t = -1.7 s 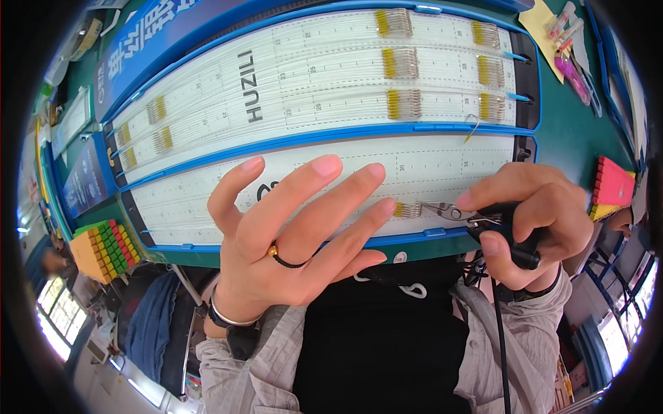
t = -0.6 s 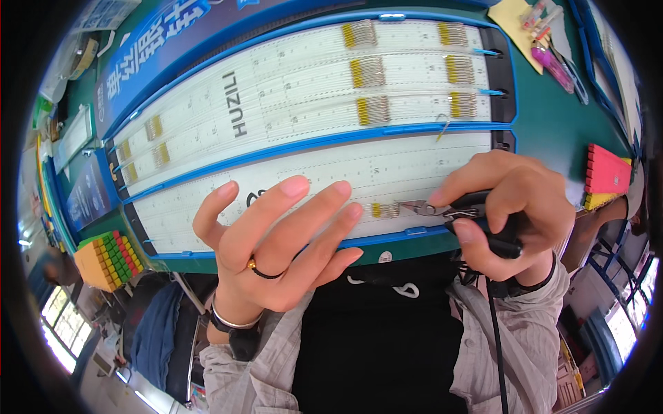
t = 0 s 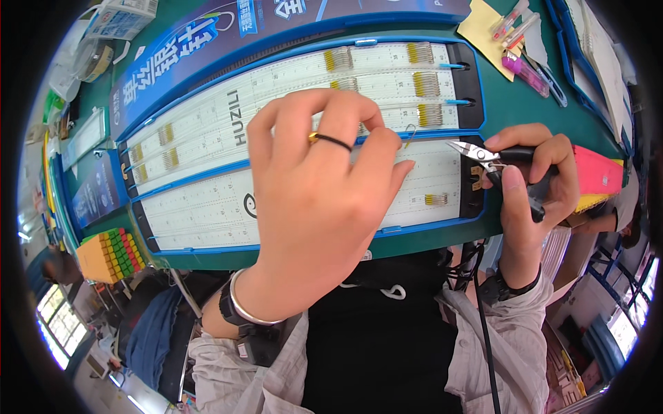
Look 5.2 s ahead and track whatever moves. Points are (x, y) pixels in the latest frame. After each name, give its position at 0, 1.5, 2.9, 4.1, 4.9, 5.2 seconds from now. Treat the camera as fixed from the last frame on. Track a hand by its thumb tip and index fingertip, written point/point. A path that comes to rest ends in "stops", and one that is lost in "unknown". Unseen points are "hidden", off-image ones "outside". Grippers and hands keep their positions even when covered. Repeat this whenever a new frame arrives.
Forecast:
black-handled pliers: (501, 166) (499, 188) (492, 200) (573, 218) (605, 195) (612, 199)
fishing line with yellow-wrapped hooks: (408, 135) (435, 180) (438, 200) hidden hidden hidden
left hand: (382, 164)/(381, 152) (396, 183)/(408, 175) (396, 240)/(407, 209) (361, 232)/(363, 203) (365, 220)/(375, 192) (370, 218)/(383, 192)
right hand: (506, 167)/(532, 170) (504, 188)/(532, 186) (496, 209)/(525, 205) (574, 214)/(589, 201) (609, 189)/(613, 190) (615, 187)/(615, 187)

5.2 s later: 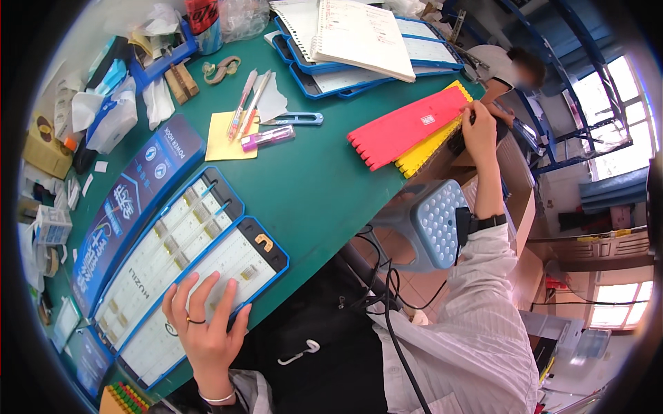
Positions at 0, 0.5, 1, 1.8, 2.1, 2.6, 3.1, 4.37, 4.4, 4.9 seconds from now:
black-handled pliers: (470, 118) (578, 212) (565, 259) (611, 190) (616, 188) (616, 181) (620, 185) (382, 215) (366, 218) (210, 305)
fishing line with yellow-wrapped hooks: hidden hidden hidden (463, 198) (457, 190) (461, 190) (459, 188) (226, 332) (212, 341) (166, 373)
left hand: (242, 308)/(231, 288) (294, 315)/(242, 250) (458, 264)/(466, 244) (454, 234)/(428, 215) (449, 211)/(432, 206) (431, 199)/(440, 194) (428, 197)/(437, 195) (197, 364)/(200, 354) (182, 374)/(185, 363) (164, 384)/(157, 385)
right hand: (464, 107)/(465, 106) (617, 197)/(605, 179) (619, 224)/(608, 220) (635, 181)/(636, 163) (638, 182)/(638, 168) (637, 174)/(637, 166) (639, 178)/(640, 168) (395, 159)/(378, 164) (376, 159)/(361, 166) (177, 270)/(195, 275)

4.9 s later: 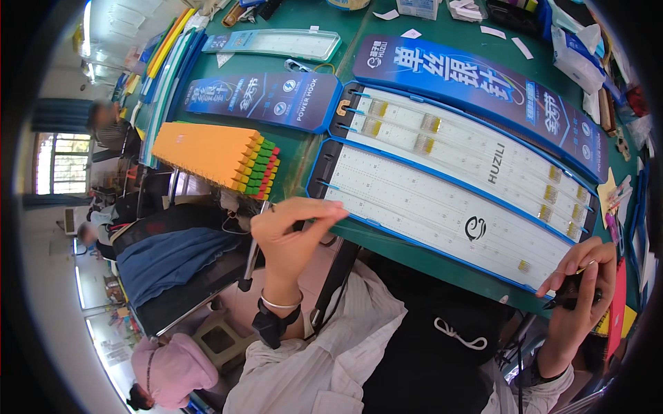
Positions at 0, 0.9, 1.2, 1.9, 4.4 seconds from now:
black-handled pliers: (568, 290) (559, 276) (563, 279) (535, 294) (524, 302)
fishing line with yellow-wrapped hooks: (414, 243) (406, 248) (400, 249) (404, 243) (414, 252)
left hand: (339, 219)/(334, 213) (311, 225)/(328, 200) (321, 237)/(327, 215) (309, 182)/(308, 177) (308, 186)/(308, 181)
right hand: (595, 259)/(582, 264) (583, 241)/(570, 250) (589, 242)/(575, 251) (558, 265)/(546, 268) (530, 283)/(523, 279)

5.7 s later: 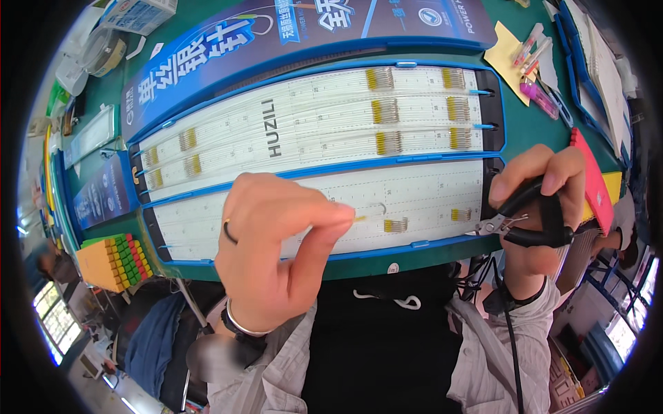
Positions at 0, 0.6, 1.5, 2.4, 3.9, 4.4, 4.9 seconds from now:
black-handled pliers: (523, 217) (460, 211) (464, 222) (467, 225) stops
fishing line with yellow-wrapped hooks: (368, 215) (385, 209) (398, 223) stops
left hand: (343, 211)/(342, 210) (355, 214)/(355, 212) (369, 276)/(374, 243) (377, 271)/(373, 234) (368, 268)/(364, 237) (369, 265)/(366, 234) (371, 264)/(368, 233)
right hand: (510, 306)/(547, 188) (441, 252)/(491, 206) (462, 238)/(490, 223) (468, 235)/(492, 226) stops

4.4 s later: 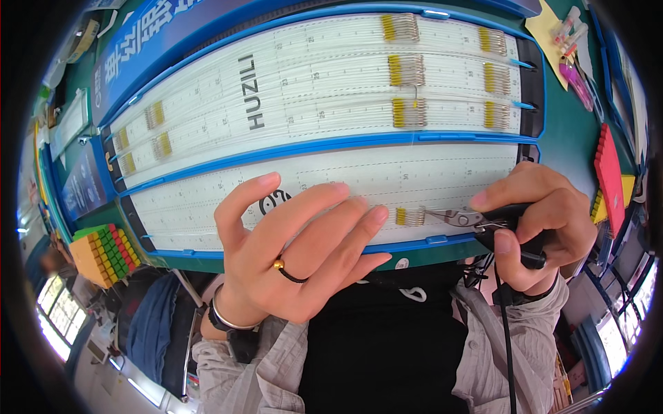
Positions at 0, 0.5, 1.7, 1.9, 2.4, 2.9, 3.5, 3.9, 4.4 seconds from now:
black-handled pliers: (494, 225) (495, 226) (556, 217) (552, 222) (552, 220) (551, 215) (545, 211) (543, 211) (539, 211)
fishing line with yellow-wrapped hooks: (412, 211) (413, 212) (509, 219) (500, 219) (494, 220) (496, 209) (480, 204) stops
left hand: (375, 256)/(374, 222) (377, 255)/(376, 221) (457, 227)/(500, 224) (456, 212)/(493, 213) (451, 214)/(486, 222) (452, 234)/(491, 215) (426, 252)/(439, 208) (420, 248)/(437, 207) (415, 251)/(425, 212)
right hand: (495, 233)/(521, 232) (492, 238)/(524, 233) (566, 219)/(576, 212) (558, 224)/(574, 214) (554, 225)/(573, 216) (551, 221)/(572, 214) (543, 225)/(565, 220) stops

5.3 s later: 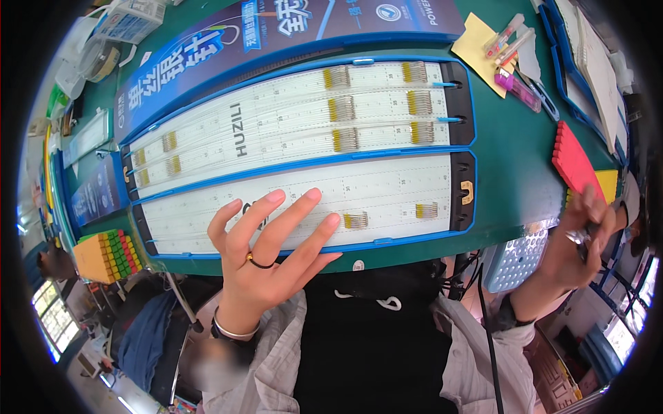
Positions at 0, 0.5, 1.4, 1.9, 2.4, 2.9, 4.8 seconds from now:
black-handled pliers: (582, 242) (577, 232) hidden hidden hidden hidden (335, 298)
red notched foam board: (576, 166) (576, 166) (576, 166) (575, 170) (569, 162) (570, 159) (539, 247)
left hand: (328, 254)/(327, 226) (328, 248)/(330, 218) (343, 217)/(324, 146) (339, 209)/(301, 132) (327, 202)/(301, 134) (322, 199)/(302, 137) (151, 243)/(146, 241)
right hand: (591, 242)/(597, 234) (590, 225)/(591, 220) (596, 210)/(595, 209) (598, 206)/(600, 210) (598, 195)/(600, 194) (602, 193)/(604, 193) (300, 300)/(304, 303)

